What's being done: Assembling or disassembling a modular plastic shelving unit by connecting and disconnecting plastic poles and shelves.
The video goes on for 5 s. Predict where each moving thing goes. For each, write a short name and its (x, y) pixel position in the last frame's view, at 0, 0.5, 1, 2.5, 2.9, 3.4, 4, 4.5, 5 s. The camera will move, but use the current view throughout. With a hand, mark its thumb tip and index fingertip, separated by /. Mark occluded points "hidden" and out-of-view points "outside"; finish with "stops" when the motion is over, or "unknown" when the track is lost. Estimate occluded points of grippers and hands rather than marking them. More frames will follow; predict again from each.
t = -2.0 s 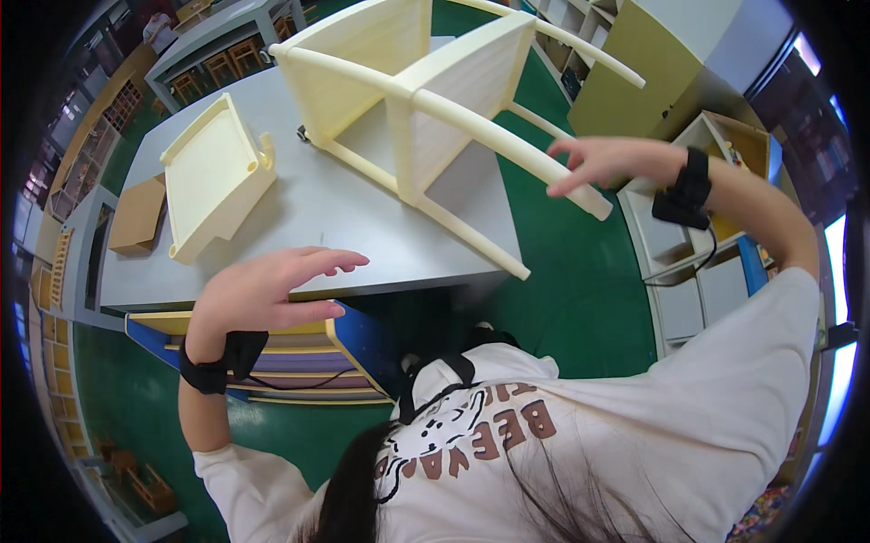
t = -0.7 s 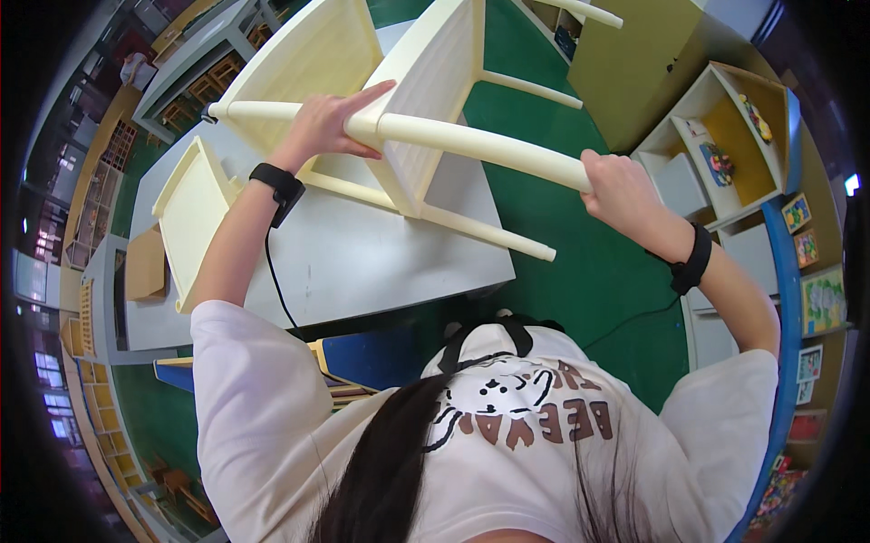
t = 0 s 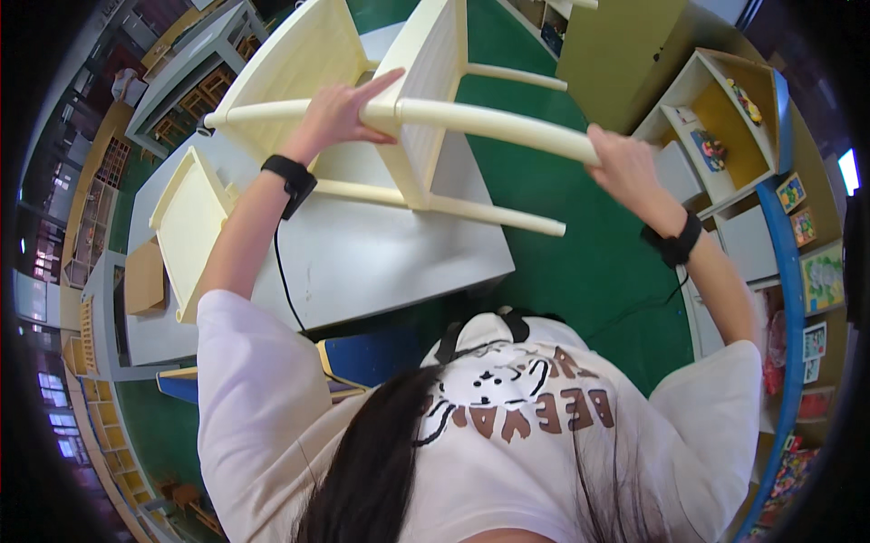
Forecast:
cream plastic shelving unit: (364, 95) (363, 97) (377, 94) (310, 108) (330, 104) (351, 101) (388, 97) stops
cream plastic pole: (506, 126) (501, 142) (587, 161) (256, 193) (243, 179) stops
cream plastic pole: (496, 214) (496, 214) (496, 214) (496, 214) (496, 214) (461, 210) (492, 226) (491, 219) (494, 228)
left hand: (393, 137)/(402, 67) (388, 142)/(400, 72) (389, 141)/(405, 72) (423, 133)/(434, 79) (430, 135)/(444, 74) (396, 135)/(411, 72) (380, 150)/(397, 80) stops
right hand: (595, 156)/(600, 143) (592, 209)/(603, 209) (662, 236)/(666, 226) (274, 225)/(289, 218) (285, 234)/(280, 221) (483, 228)/(488, 213) (526, 252)/(533, 252) (528, 247)/(537, 239) (537, 261)/(542, 263)

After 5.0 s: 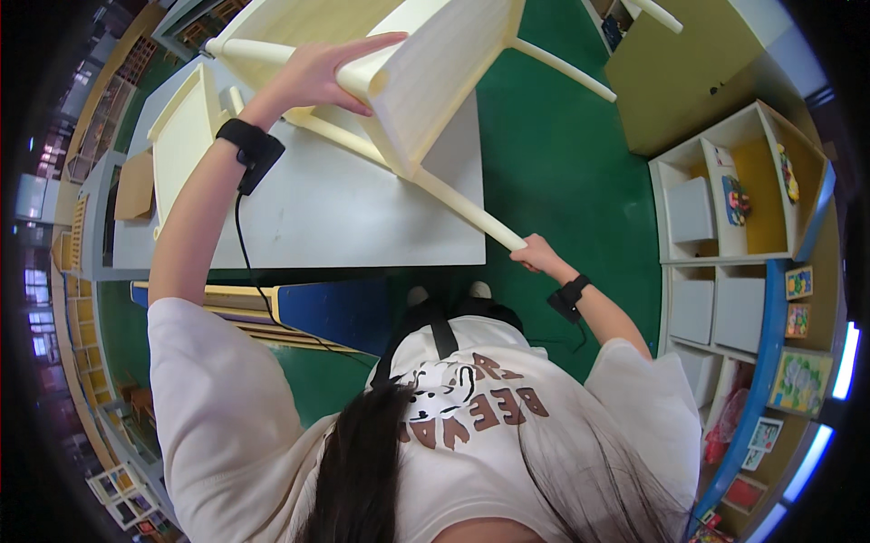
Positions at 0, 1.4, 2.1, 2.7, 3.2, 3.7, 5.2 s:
cream plastic shelving unit: (374, 61) (374, 68) (342, 61) (331, 38) (339, 45) (356, 35) (408, 15)
cream plastic pole: (473, 213) (512, 218) (323, 214) (265, 120) (252, 120) stops
cream plastic pole: (657, 12) (657, 12) (657, 12) (657, 12) (657, 12) (657, 12) outside
left hand: (360, 108)/(395, 38) (367, 115)/(400, 38) (386, 114)/(417, 41) (422, 117)/(452, 47) (409, 121)/(439, 48) (400, 123)/(419, 45) (347, 118)/(355, 58)
right hand: (513, 257)/(518, 259) (562, 257)/(571, 251) (362, 239)/(370, 240) (287, 155)/(296, 142) (293, 181)/(286, 159) (530, 216)/(510, 187) (652, 44)/(655, 44)

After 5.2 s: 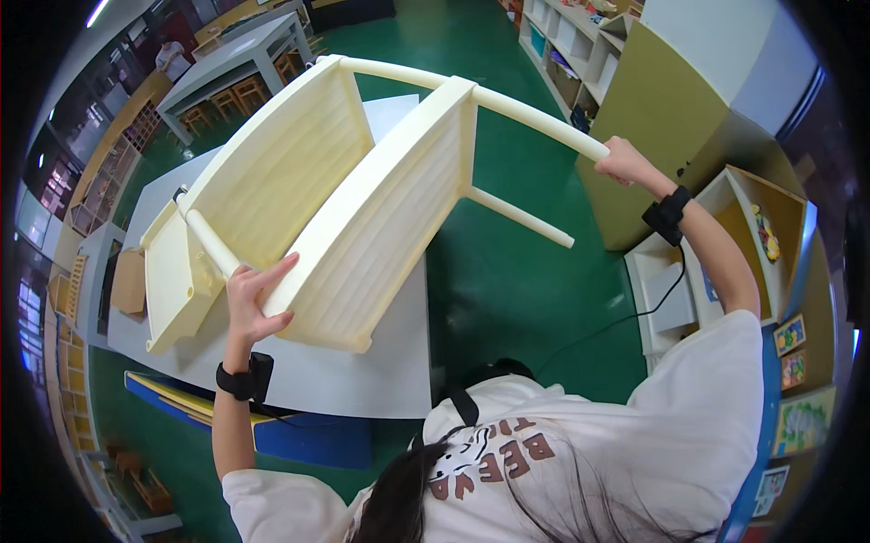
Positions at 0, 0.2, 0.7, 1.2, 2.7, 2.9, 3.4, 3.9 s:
cream plastic shelving unit: (333, 204) (328, 209) (334, 190) (338, 191) (352, 196) (361, 189) (363, 189) (350, 195)
cream plastic pole: (544, 122) (544, 119) (556, 126) (556, 132) (554, 133) (553, 126) (569, 132) (557, 129)
left hand: (287, 319)/(290, 255) (289, 316)/(292, 251) (282, 326)/(278, 263) (278, 334)/(273, 273) (268, 336)/(257, 278) (278, 323)/(265, 266) (273, 325)/(260, 270) (266, 333)/(254, 278)
right hand: (601, 164)/(605, 162) (605, 155)/(610, 148) (607, 156)/(601, 174) (609, 174)/(612, 180) (611, 184)/(617, 173) (607, 171)/(614, 161) (612, 162)/(590, 181) (614, 186)/(616, 182)

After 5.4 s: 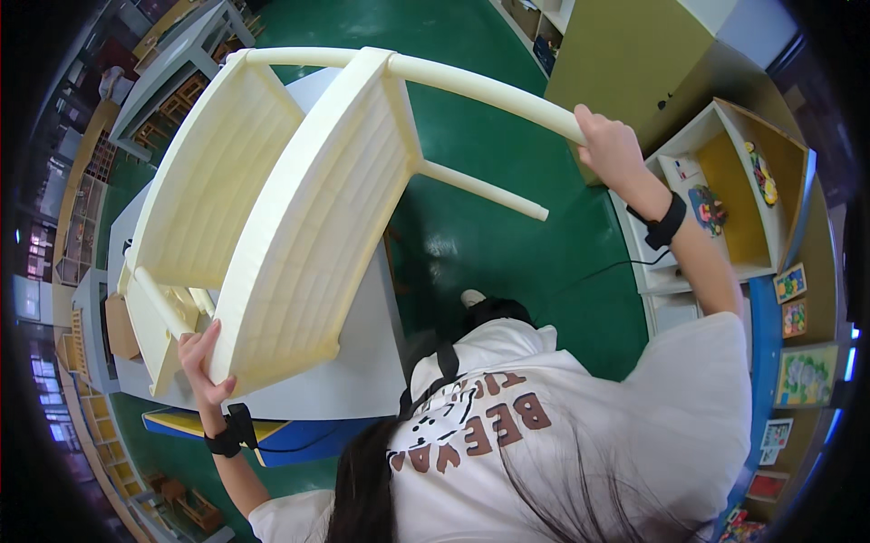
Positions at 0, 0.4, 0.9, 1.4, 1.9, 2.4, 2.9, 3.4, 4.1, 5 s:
cream plastic shelving unit: (279, 210) (275, 206) (277, 207) (281, 207) (278, 208) (281, 206) (280, 206) (279, 208) (255, 283) (217, 295)
cream plastic pole: (492, 91) (498, 93) (510, 103) (502, 107) (491, 85) (498, 101) (503, 86) (514, 163) (286, 432) (214, 324)
left hand: (233, 379)/(210, 321) (233, 374)/(210, 318) (237, 380)/(214, 326) (231, 380)/(211, 325) (236, 371)/(214, 312) (235, 369)/(211, 310) (233, 364)/(211, 304) (235, 362)/(213, 304) (251, 344)/(234, 281) (263, 328)/(245, 275)
right hand: (584, 138)/(585, 121) (573, 137)/(584, 125) (573, 155)/(563, 151) (577, 165)/(572, 150) (573, 125)/(575, 105) (562, 163)/(566, 162) (595, 124)/(594, 110) (574, 218)/(588, 207) (365, 399)/(373, 382) (253, 345)/(259, 308)

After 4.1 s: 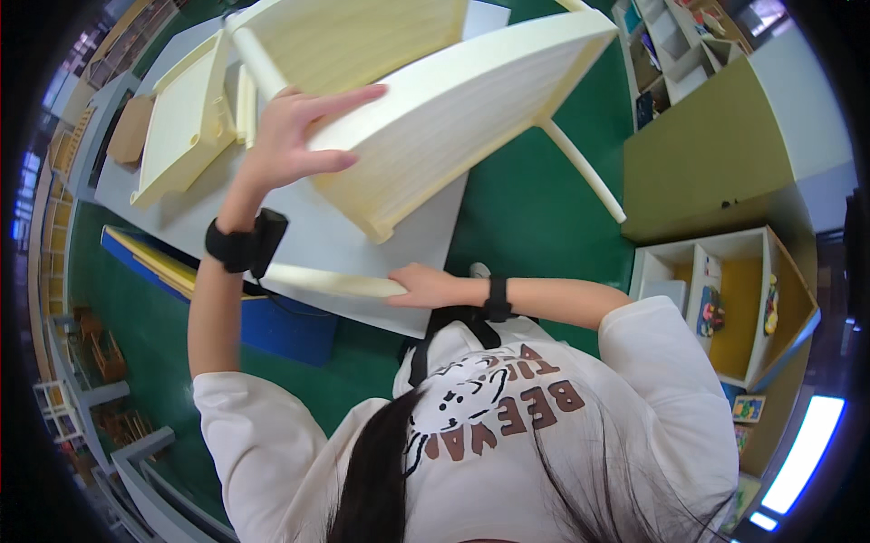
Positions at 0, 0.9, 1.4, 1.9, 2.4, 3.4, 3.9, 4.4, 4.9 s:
cream plastic shelving unit: (408, 102) (401, 77) (394, 86) (398, 81) (415, 76) (411, 86) (401, 102) (403, 93) (400, 91)
cream plastic pole: (337, 284) (252, 151) (221, 136) hidden hidden hidden hidden hidden hidden
left hand: (350, 161)/(376, 88) (378, 151)/(398, 88) (364, 157)/(385, 96) (338, 167)/(366, 90) (301, 182)/(308, 108) (257, 209)/(266, 131) (235, 209)/(243, 133) (244, 188)/(243, 125) (240, 191)/(240, 136)
right hand: (385, 302)/(396, 290) (268, 201)/(294, 168) (263, 287)/(243, 247) (485, 289)/(480, 297) (599, 167)/(591, 165) (590, 225)/(599, 228) (590, 228)/(594, 234) (585, 215)/(591, 215) (586, 209)/(587, 223)

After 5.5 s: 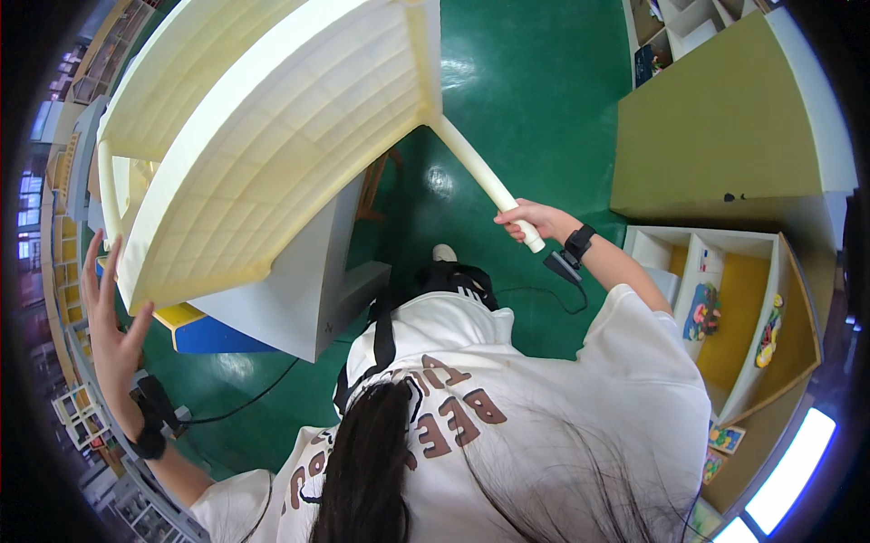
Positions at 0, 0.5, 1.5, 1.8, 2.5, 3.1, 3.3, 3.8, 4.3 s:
cream plastic shelving unit: (258, 136) (262, 148) (246, 150) (247, 154) (250, 160) (244, 160) (252, 147) (244, 128) (245, 133)
left hand: (141, 297)/(112, 238) (334, 46)/outside (353, 33)/(334, 12) (355, 31)/(336, 5) (345, 32)/(323, 2) (340, 35)/(312, 11) (350, 34)/(326, 12) (354, 19)/outside (356, 31)/(330, 9)
right hand: (496, 219)/(502, 219) (492, 228)/(500, 229) (500, 214)/(514, 194) (493, 186)/(498, 179) (515, 244)/(520, 243) (514, 247)/(520, 247) (521, 243)/(525, 241) (537, 226)/(545, 228) (524, 233)/(525, 241)

